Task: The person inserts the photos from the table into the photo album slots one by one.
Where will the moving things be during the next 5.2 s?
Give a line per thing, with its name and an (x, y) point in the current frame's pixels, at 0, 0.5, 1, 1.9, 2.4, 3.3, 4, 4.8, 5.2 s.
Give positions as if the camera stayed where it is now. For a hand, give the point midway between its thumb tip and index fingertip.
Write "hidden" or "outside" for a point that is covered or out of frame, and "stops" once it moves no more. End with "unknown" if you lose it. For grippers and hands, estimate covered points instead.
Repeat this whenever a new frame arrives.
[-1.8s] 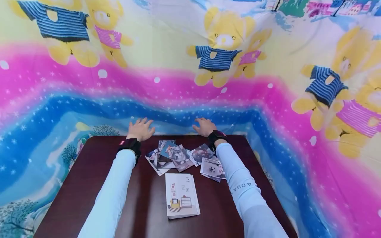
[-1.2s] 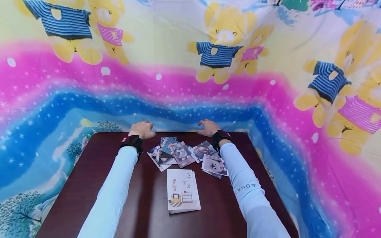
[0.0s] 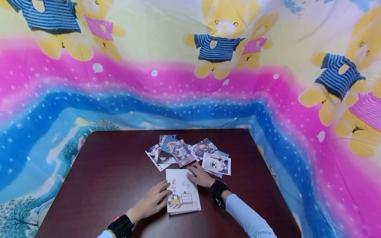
white photo album: (183, 191) (181, 189) (165, 191) stops
gray and white cat photo: (181, 153) (181, 153) (181, 153) (181, 153) (180, 152) (170, 163) (175, 167) (182, 150) (177, 150)
left hand: (169, 196) (163, 169) (140, 170) (153, 185) (158, 184) (170, 163) (169, 172) (178, 183) (180, 186)
right hand: (187, 172) (183, 161) (165, 194) (178, 190) (185, 163) (177, 170) (185, 160) (191, 147) (187, 149)

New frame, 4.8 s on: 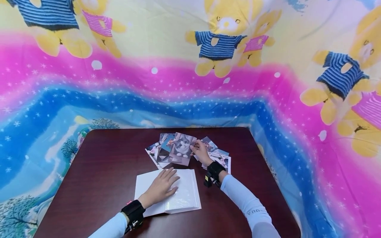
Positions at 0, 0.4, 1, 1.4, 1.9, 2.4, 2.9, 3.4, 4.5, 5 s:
gray and white cat photo: (182, 149) (177, 149) (179, 154) (180, 154) (179, 155) (179, 156) (179, 155) (179, 154) stops
left hand: (178, 182) (180, 185) (180, 185) (180, 184) (179, 183) (180, 183) (181, 182) (179, 169) (172, 165) (170, 164)

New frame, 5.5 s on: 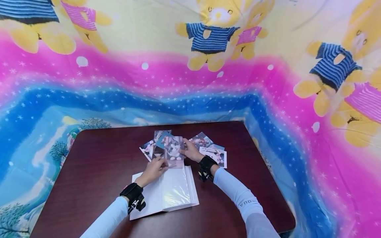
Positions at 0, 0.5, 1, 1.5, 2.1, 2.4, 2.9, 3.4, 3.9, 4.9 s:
gray and white cat photo: (174, 152) (173, 155) (170, 157) (173, 177) (174, 185) (173, 185) hidden hidden hidden hidden
teal photo of orange animal: (163, 139) (163, 139) (163, 139) (163, 139) (163, 139) (163, 139) (163, 139) (163, 139) (163, 139) (163, 147)
left hand: (168, 168) (164, 168) (166, 170) (161, 171) (162, 171) (161, 169) (140, 162) (138, 177) (146, 176) (154, 171)
right hand: (180, 144) (177, 148) (173, 145) (176, 158) (177, 164) (176, 159) (151, 189) (156, 197) (173, 166) (177, 156)

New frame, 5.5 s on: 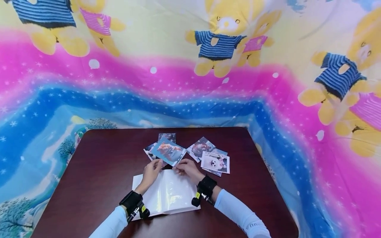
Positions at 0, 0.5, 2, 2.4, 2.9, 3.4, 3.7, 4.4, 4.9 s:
teal photo of orange animal: (169, 151) (171, 157) (180, 150) (177, 148) (179, 154) (177, 155) (176, 157) (175, 160) (175, 169)
left hand: (162, 161) (159, 161) (174, 180) (174, 180) (175, 180) (174, 180) (174, 180) (174, 182) (179, 190)
right hand: (176, 165) (171, 176) (191, 151) (186, 149) (188, 154) (188, 154) (186, 156) (178, 149) (178, 153)

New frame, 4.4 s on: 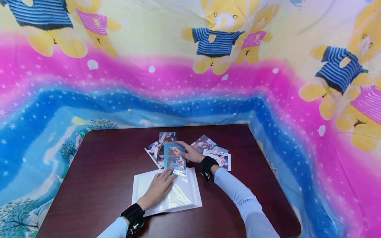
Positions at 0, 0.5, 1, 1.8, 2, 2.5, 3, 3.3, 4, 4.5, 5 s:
teal photo of orange animal: (175, 159) (175, 168) (175, 177) (178, 185) (176, 185) hidden hidden hidden hidden hidden hidden
left hand: (175, 180) (179, 188) (179, 187) (181, 186) (175, 177) (151, 166) (147, 176) (155, 170) (159, 160) stops
right hand: (178, 148) (178, 152) (176, 163) (179, 167) (178, 162) (165, 184) (183, 180) stops

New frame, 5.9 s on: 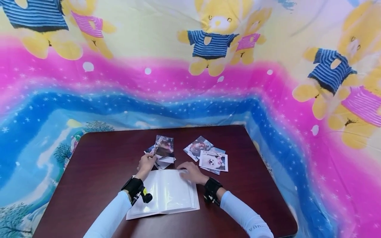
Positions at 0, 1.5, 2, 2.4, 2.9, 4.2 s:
dark glossy portrait photo: (164, 147) (169, 154) (171, 167) (178, 149) (173, 148) (174, 156)
left hand: (154, 157) (159, 157) (160, 168) (170, 178) (175, 185) (175, 181)
right hand: (179, 171) (180, 164) (180, 162) (189, 147) (183, 145) (181, 146)

